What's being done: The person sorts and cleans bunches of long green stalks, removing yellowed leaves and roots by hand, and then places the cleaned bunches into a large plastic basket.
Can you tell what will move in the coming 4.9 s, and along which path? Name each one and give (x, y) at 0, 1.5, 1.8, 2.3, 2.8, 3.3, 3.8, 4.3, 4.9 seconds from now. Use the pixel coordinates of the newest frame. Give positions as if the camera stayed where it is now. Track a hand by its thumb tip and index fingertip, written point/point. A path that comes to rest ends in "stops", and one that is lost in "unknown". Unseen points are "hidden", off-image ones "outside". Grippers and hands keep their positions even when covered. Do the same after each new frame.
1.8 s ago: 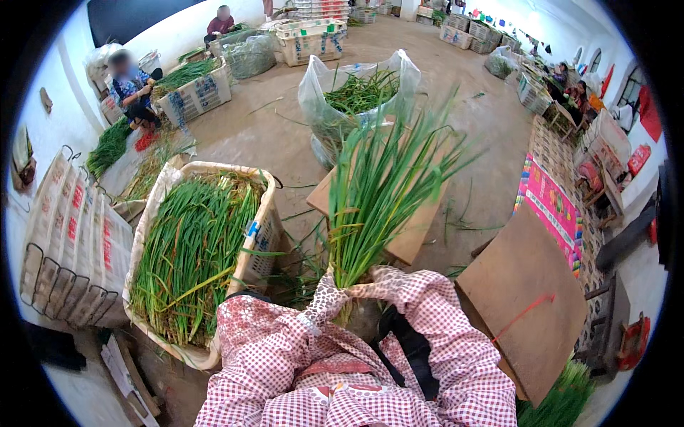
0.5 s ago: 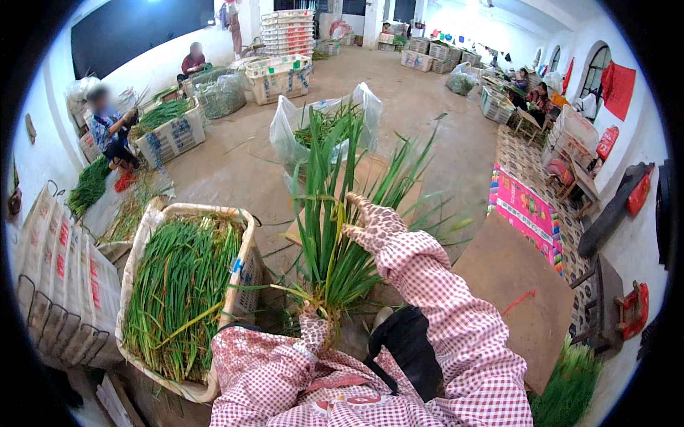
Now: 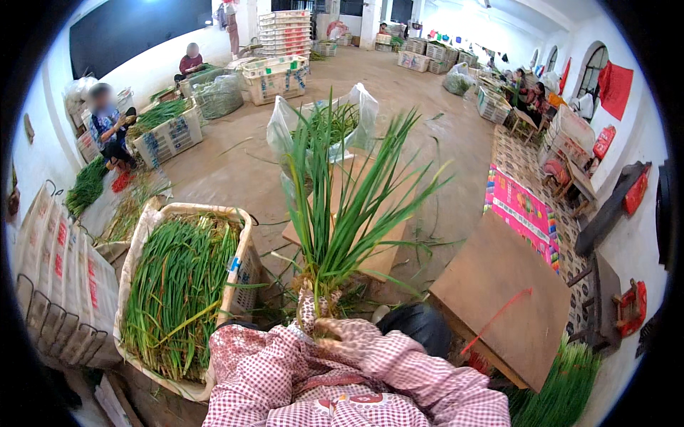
bunch of long green stalks: (333, 230) (316, 229) (320, 243) (365, 242) (390, 155) (398, 158) (308, 283) (309, 351) (311, 357)
left hand: (307, 279)/(321, 276) (315, 308)/(312, 300) (297, 316)/(302, 308) (304, 320)/(304, 298) (304, 284)/(295, 255) (299, 236)/(338, 254) (311, 303)/(321, 292) (294, 386)/(295, 374) (300, 394)/(300, 381)
right hand: (322, 341)/(322, 323) (405, 307)/(399, 314) (371, 316)/(369, 283) (379, 247)/(362, 241) (384, 130)/(378, 123) (369, 179)/(371, 167) (336, 313)/(327, 306) (368, 266)/(331, 267) (379, 190)/(376, 196)

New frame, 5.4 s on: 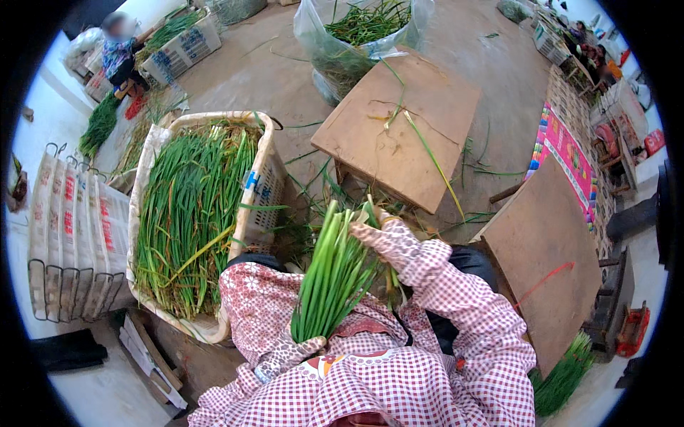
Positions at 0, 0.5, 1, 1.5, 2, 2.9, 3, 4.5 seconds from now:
bunch of long green stalks: (329, 286) (312, 291) (304, 280) (281, 291) (293, 309) (337, 306) (336, 306) (335, 298)
left hand: (322, 338)/(315, 316) (314, 322)/(312, 306) (306, 290)/(301, 280) (297, 325)/(291, 308) (294, 347)/(280, 321) (329, 337)/(338, 298) (329, 336)/(337, 298) (325, 316)/(323, 304)
right hand: (352, 227)/(362, 216) (507, 104)/(502, 113) (424, 100)/(434, 103) (353, 214)/(345, 192) (387, 225)/(381, 203) (368, 200)/(337, 210) (373, 196)/(348, 205) (382, 92)/(387, 78)

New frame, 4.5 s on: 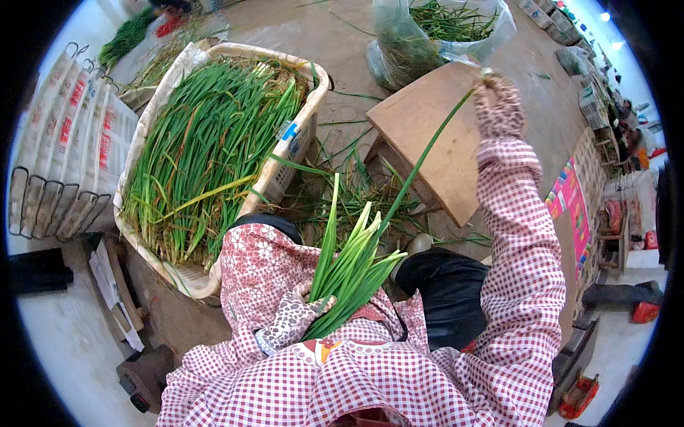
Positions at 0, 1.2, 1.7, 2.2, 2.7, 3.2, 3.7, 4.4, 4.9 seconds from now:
bunch of long green stalks: (345, 283) (307, 284) (306, 286) (311, 297) (323, 316) (355, 312) (404, 236) (363, 270) (414, 337)
left hand: (332, 299)/(330, 286) (303, 309)/(303, 293) (313, 310)/(308, 289) (312, 314)/(316, 285) (315, 310)/(323, 260) (342, 257)/(345, 255) (217, 247)/(221, 221) (357, 180)/(396, 170) (361, 181)/(379, 152)
right hand: (455, 96)/(464, 84) (405, 208)/(408, 194) (326, 282)/(327, 271) (384, 294)/(375, 258) (362, 236)/(350, 213) (382, 236)/(374, 214) (485, 173)/(481, 168) (478, 240)/(467, 223) (517, 282)/(506, 245)

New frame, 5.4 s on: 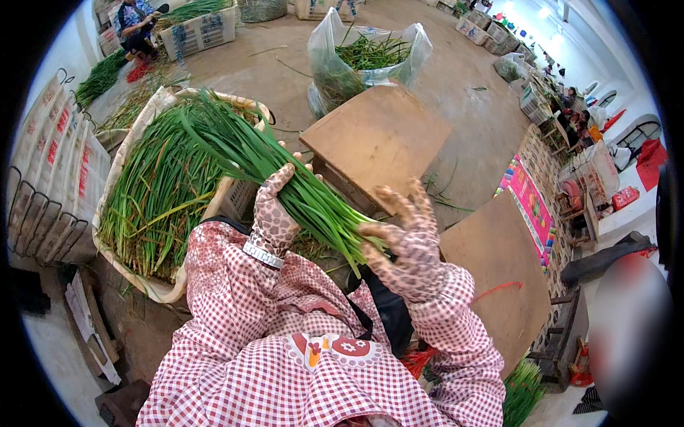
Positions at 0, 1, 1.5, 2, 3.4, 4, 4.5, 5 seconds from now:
bunch of long green stalks: (294, 190) (414, 192) (495, 251) (494, 260) (491, 228) stops
bunch of green stalks with yellowed leaves: hidden hidden hidden hidden hidden (155, 210) (159, 196) (166, 187)
left hand: (289, 169)/(285, 147) (346, 168)/(359, 162) (277, 168)/(282, 157) (304, 238)/(305, 227) (139, 256)/(115, 238) (132, 234)/(125, 236) (154, 223)/(162, 225) (182, 248)/(181, 238)
right hand: (373, 246)/(372, 230) (472, 258)/(479, 230) (511, 312)/(524, 287) (497, 324)/(508, 303) (165, 259)/(171, 261) (146, 251)/(151, 257) (174, 222)/(171, 227) (185, 243)/(189, 234)

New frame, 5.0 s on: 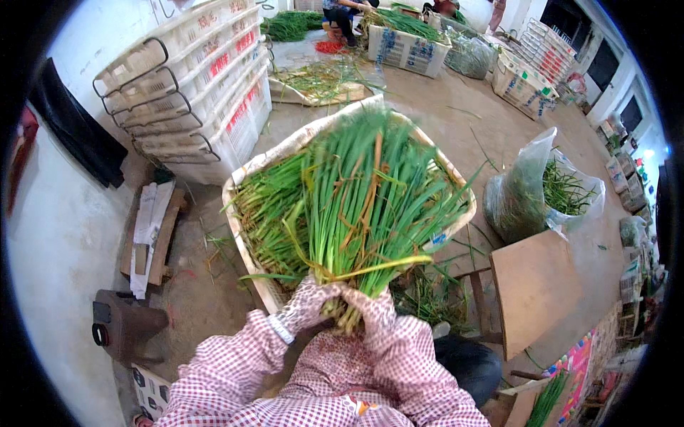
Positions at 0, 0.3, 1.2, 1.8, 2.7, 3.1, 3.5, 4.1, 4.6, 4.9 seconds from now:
bunch of green stalks with yellowed leaves: (355, 219) (356, 215) (350, 209) (369, 212) (374, 180) (336, 214) (344, 220) (348, 230) (349, 223) (372, 217)
left hand: (341, 293)/(341, 279) (360, 310)/(363, 287) (386, 292)/(391, 279) (393, 298)/(397, 282) (423, 288)/(428, 275) (407, 289)/(412, 275) (420, 285)/(423, 284) (413, 286)/(414, 279) (425, 286)/(405, 274) (419, 314)/(422, 293)
right hand: (344, 288)/(348, 277) (383, 275)/(379, 274) (421, 256)/(432, 238) (408, 270)/(424, 243) (413, 274)/(432, 232) (394, 278)/(400, 235) (421, 250)/(419, 243) (441, 230)/(452, 217) (404, 278)/(410, 245) (410, 270)/(422, 255)

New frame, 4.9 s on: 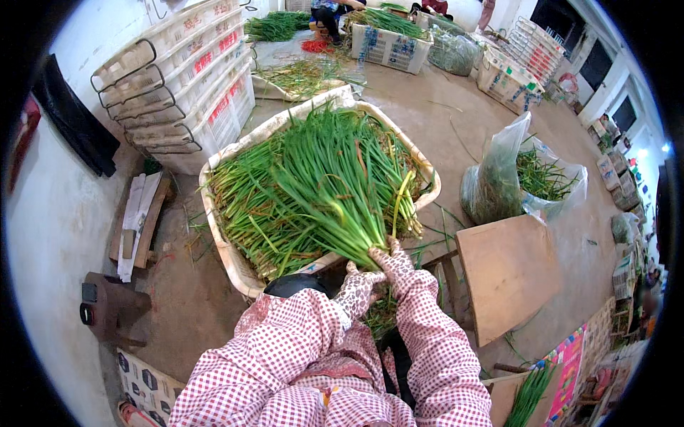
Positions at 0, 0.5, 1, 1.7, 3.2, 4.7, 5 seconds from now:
bunch of green stalks with yellowed leaves: (333, 197) (333, 211) (342, 202) (344, 211) (336, 245) (355, 250) (356, 231)
small handful of green stalks: hidden hidden hidden hidden hidden (374, 286) (490, 315)
left hand: (380, 294)/(383, 273) (358, 279)/(359, 263) (358, 269)/(363, 260) (365, 268)/(360, 263) (357, 317)/(360, 306) (383, 303)/(385, 285) (296, 206)/(293, 198)
right hand: (371, 249)/(385, 237) (402, 252)/(403, 244) (379, 259)/(389, 242) (385, 271)/(399, 252) (367, 300)/(367, 294) (403, 328)/(405, 321) (533, 348)/(539, 340)

